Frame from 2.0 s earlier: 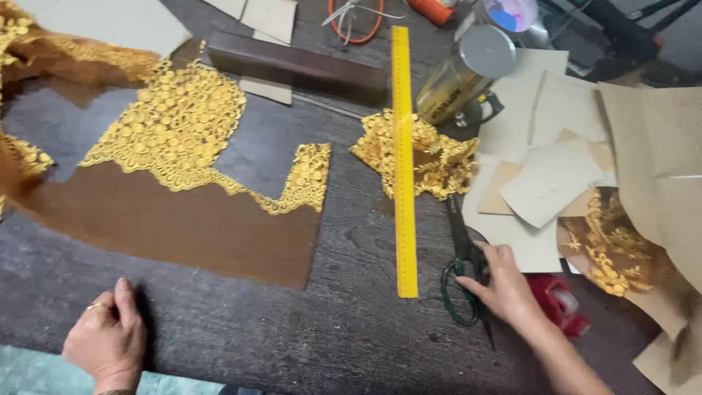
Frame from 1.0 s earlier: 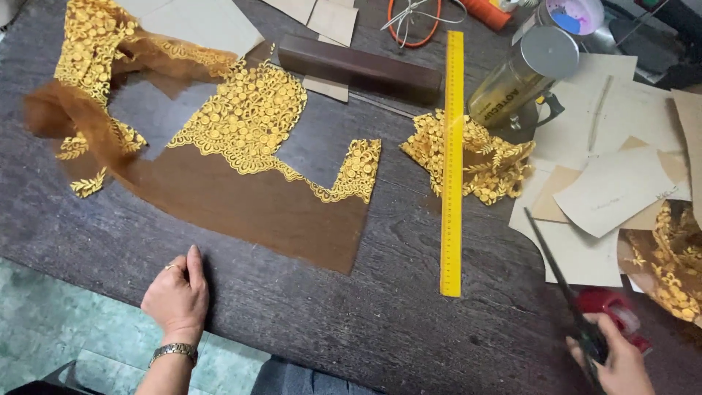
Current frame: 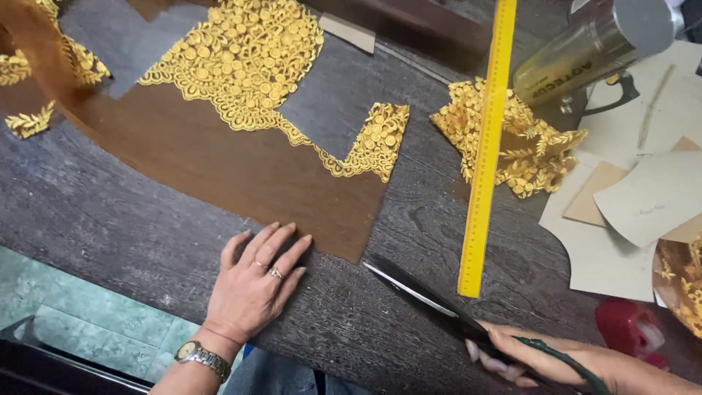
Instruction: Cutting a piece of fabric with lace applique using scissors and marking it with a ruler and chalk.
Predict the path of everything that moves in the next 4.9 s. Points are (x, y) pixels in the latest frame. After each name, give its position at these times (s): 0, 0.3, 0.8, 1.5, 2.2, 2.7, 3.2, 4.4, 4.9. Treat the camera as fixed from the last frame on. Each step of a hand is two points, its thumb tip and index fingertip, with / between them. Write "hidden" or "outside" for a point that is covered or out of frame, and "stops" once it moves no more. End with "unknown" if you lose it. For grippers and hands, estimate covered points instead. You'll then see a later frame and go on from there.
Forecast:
large green-handled scissors: (474, 329) (461, 323) (442, 318) (438, 319) (440, 318) (446, 321) (443, 320) (435, 309) (434, 311)
left hand: (302, 267)/(309, 236) (297, 261)/(302, 231) (298, 262)/(303, 235) (299, 262)/(302, 237) (299, 261)/(302, 237) (300, 263)/(304, 239) (299, 263)/(303, 239) (299, 263)/(301, 238) (299, 262)/(294, 241)
right hand: (486, 331)/(471, 365) (485, 342)/(464, 317) (464, 342)/(445, 304) (459, 348)/(439, 300) (467, 365)/(443, 310) (447, 337)/(443, 307) (450, 341)/(444, 307) (429, 324)/(435, 300) (431, 327)/(431, 304)

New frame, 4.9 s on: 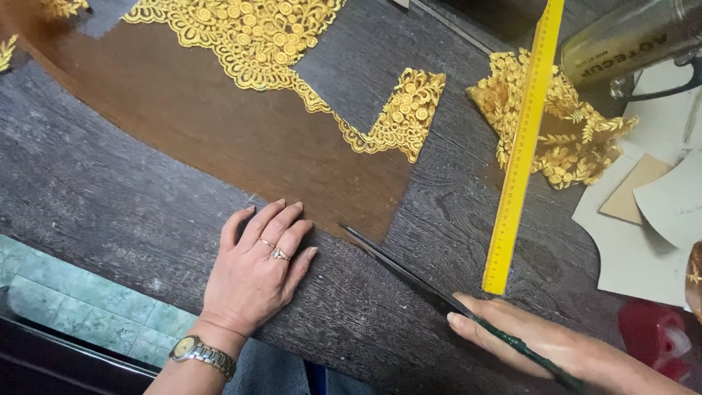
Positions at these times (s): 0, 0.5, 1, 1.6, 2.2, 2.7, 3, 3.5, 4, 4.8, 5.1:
large green-handled scissors: (457, 306) (442, 300) (440, 304) (413, 293) (397, 281) (400, 286) (376, 267) (375, 264) (369, 252) (358, 233) (383, 247)
left hand: (314, 247)/(309, 222) (314, 248)/(303, 228) (273, 245)/(271, 206) (250, 230)/(259, 189) (249, 228)/(257, 187) (250, 227)/(257, 186) stops
right hand: (457, 325)/(451, 298) (428, 312)/(435, 328) (431, 317)/(424, 324) (447, 391)/(409, 308) (409, 322)/(385, 274) (402, 310)/(393, 276) (394, 349)/(366, 280) (382, 304)/(360, 260) (354, 261)/(340, 261) (339, 239)/(334, 257) (367, 257)/(369, 272)

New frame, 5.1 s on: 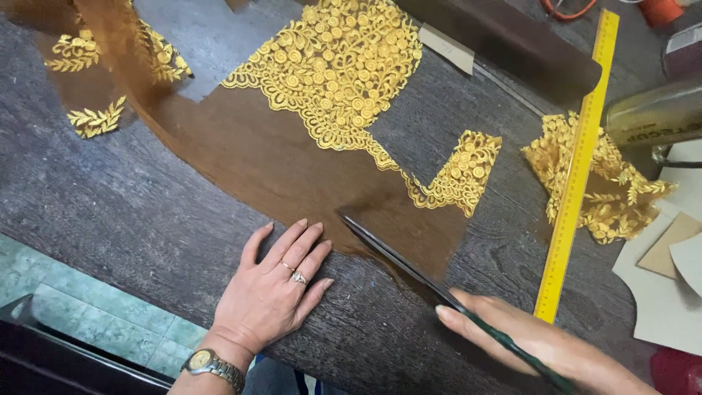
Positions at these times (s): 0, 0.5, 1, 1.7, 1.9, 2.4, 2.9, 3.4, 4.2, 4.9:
large green-handled scissors: (450, 301) (438, 296) (420, 282) (411, 267) (401, 260) (401, 259) (394, 255) (489, 296) (434, 182) (506, 238)
brown mesh fabric with gold lace: (324, 148) (324, 148) (324, 148) (324, 148) (324, 148) (324, 148) (324, 148) (324, 148) (310, 136) (315, 138)
left hand: (331, 283)/(331, 241) (331, 282)/(330, 241) (331, 281)/(330, 241) (331, 282)/(328, 241) (331, 281)/(328, 240) (331, 282)/(328, 241) (330, 282)/(327, 241) (320, 270)/(324, 229) (347, 172)/(357, 123) (348, 174)/(354, 126)
right hand: (440, 313)/(432, 321) (428, 310)/(438, 320) (406, 293)/(423, 307) (398, 281)/(415, 300) (388, 273)/(406, 292) (389, 269)/(415, 290) (377, 263)/(408, 282) (483, 319)/(479, 329) (411, 197)/(382, 175) (487, 259)/(455, 248)

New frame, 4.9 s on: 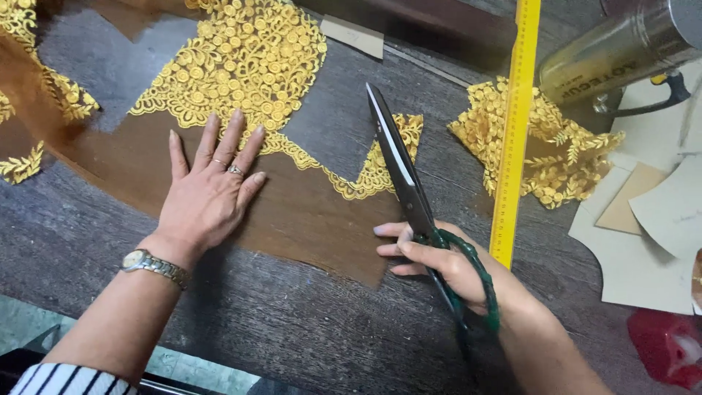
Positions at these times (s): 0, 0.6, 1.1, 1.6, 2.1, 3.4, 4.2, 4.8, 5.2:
large green-handled scissors: (420, 219) (413, 224) (437, 229) (425, 225) (402, 250) (468, 302) (469, 269) (493, 287) (535, 299)
brown mesh fabric with gold lace: (225, 148) (241, 157) (231, 160) (222, 159) (218, 151) (230, 148) (234, 156) stops
left hand: (263, 178)/(262, 129) (335, 230)/(341, 178) (313, 288)/(310, 268) (266, 270)/(266, 253) (167, 239)/(171, 229) (307, 268)/(304, 267) (72, 259)/(39, 231) (354, 296)/(359, 238) (341, 279)/(353, 241)
right hand: (397, 244)/(376, 236) (391, 247)/(375, 243) (415, 256)/(400, 262) (404, 250)/(412, 270) (383, 268)/(395, 280) (454, 319)/(468, 327) (458, 292)/(466, 302) (481, 301)/(485, 310) (549, 320)/(530, 294)

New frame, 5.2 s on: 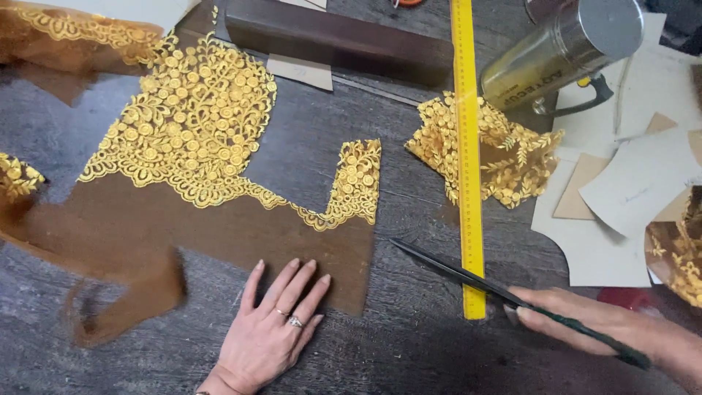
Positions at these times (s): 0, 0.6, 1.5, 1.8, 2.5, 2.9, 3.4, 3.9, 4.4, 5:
large green-handled scissors: (510, 298) (489, 263) (466, 248) (466, 248) (462, 243) (462, 247) (440, 249) (442, 251) (447, 252) (419, 251)
right hand: (525, 319)/(506, 293) (500, 278)/(477, 255) (467, 266)/(478, 266) (466, 264)/(480, 264) (460, 260)/(481, 258) (461, 265)/(479, 265) (436, 266)/(454, 265) (437, 267)/(456, 263) (448, 269)/(444, 244) (417, 268)/(435, 268)

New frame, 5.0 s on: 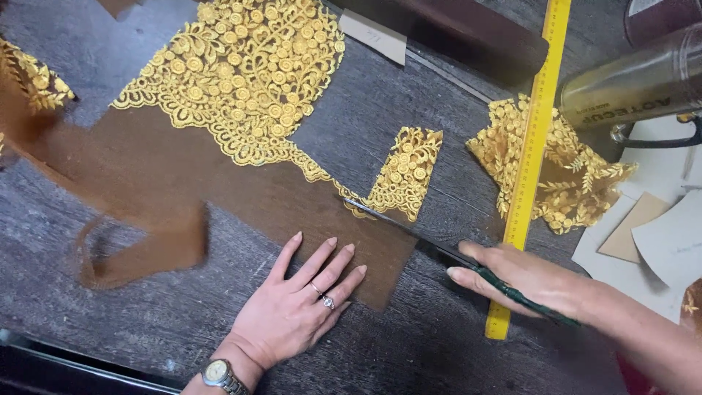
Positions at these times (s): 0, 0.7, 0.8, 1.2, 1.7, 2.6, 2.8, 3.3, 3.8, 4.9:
large green-handled scissors: (456, 258) (461, 265) (451, 259) (438, 256) (434, 256) (428, 248) (408, 239) (391, 234) (379, 228) (379, 222)
right hand: (452, 275)/(468, 279) (462, 282)/(459, 252) (450, 279)/(449, 249) (427, 272)/(429, 256) (429, 275)/(432, 246) (420, 267)/(424, 248) (395, 258)/(401, 239) (379, 249)/(396, 265) (366, 244)/(389, 259) (363, 237)/(385, 256)

